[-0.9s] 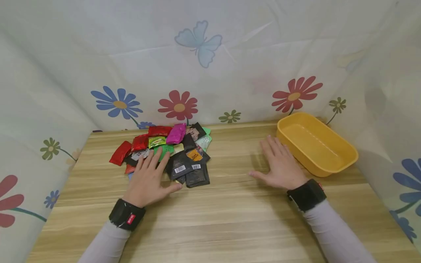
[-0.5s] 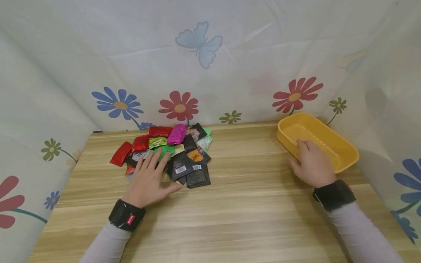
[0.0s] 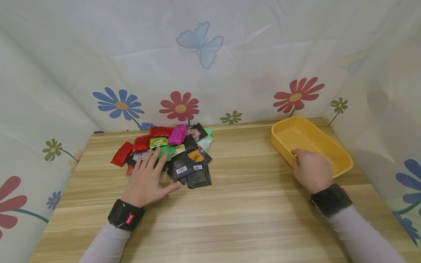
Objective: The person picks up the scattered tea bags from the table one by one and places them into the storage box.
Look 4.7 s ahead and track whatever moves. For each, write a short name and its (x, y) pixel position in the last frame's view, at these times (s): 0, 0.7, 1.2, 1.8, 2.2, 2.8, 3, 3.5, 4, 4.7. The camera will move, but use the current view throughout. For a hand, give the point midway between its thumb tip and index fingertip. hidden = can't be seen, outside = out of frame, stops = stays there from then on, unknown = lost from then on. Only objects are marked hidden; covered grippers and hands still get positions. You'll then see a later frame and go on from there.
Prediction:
yellow plastic storage box: (311, 148) (270, 176) (241, 179) (239, 182) (239, 181) (241, 189) stops
magenta foil tea packet: (178, 134) (179, 133) (181, 130) (180, 131) (183, 128) (230, 156) (235, 162) (238, 173) stops
left hand: (177, 167) (181, 134) (184, 133) (182, 134) (186, 129) (228, 154) (235, 159) (221, 146) (172, 140) (171, 144)
right hand: (294, 156) (247, 178) (219, 185) (246, 168) (261, 168) (265, 192) (266, 197) stops

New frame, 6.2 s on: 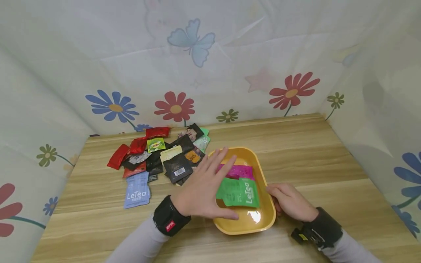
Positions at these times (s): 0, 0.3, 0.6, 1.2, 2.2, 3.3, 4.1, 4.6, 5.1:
light blue LeTea pouch: (137, 190) (137, 190) (138, 187) (140, 183) (140, 185) (248, 191) (238, 206) stops
left hand: (238, 181) (208, 170) (171, 166) (144, 175) (143, 190) (246, 191) (205, 169) (188, 164) (186, 164)

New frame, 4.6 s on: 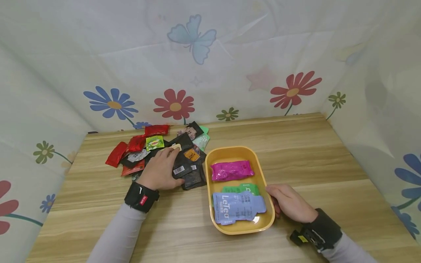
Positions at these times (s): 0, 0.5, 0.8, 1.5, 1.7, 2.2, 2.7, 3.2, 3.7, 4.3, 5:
black sachet with barcode: (181, 167) (182, 165) (182, 165) (212, 183) (227, 198) (227, 205) stops
black sachet with barcode: (194, 177) (194, 177) (194, 177) (194, 177) (194, 177) (194, 177) (194, 177) (195, 175) (194, 174) (187, 165) (211, 170)
left hand: (187, 163) (185, 163) (185, 163) (217, 181) (232, 194) (239, 202) (206, 168) (201, 172) (200, 172) (193, 165) (217, 169)
right hand: (268, 193) (268, 192) (267, 192) (269, 193) (269, 193) (268, 193) (268, 193) (268, 193) (268, 193) (266, 194) (258, 174)

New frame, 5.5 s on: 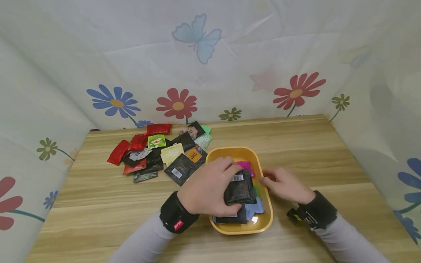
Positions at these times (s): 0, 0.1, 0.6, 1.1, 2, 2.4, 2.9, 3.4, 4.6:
black sachet with barcode: (239, 188) (244, 193) (247, 207) (247, 207) (247, 207) (247, 207) (247, 207) (247, 207) hidden
dark gray sachet with barcode: (181, 169) (181, 169) (181, 169) (184, 168) (188, 166) (188, 165) (197, 161) (236, 183) (247, 207)
left hand: (244, 186) (248, 191) (252, 190) (203, 159) (190, 166) (190, 166) (199, 161) (240, 181) (203, 143)

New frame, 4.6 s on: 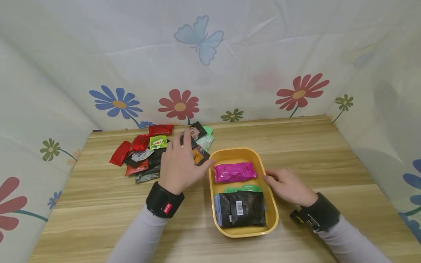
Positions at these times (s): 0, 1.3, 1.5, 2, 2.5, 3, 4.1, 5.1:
pale yellow LeTea pouch: hidden (183, 159) (184, 159) (198, 149) (231, 166) (259, 200) (244, 210) (244, 210)
left hand: (205, 144) (186, 153) (186, 153) (201, 149) (233, 167) (259, 199) (198, 142) (190, 146)

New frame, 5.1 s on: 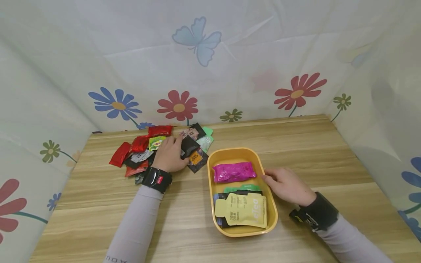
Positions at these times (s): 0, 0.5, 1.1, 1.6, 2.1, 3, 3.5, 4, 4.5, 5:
black sachet with barcode: (189, 146) (201, 144) (233, 171) (228, 185) stops
dark sachet with orange label: (196, 159) (196, 159) (196, 159) (196, 159) (199, 157) (200, 157) (200, 155) (212, 153) (243, 177) (247, 191)
left hand: (190, 146) (203, 146) (235, 168) (207, 146) (202, 150) (203, 157) (200, 155) (214, 154) (246, 179) (226, 153)

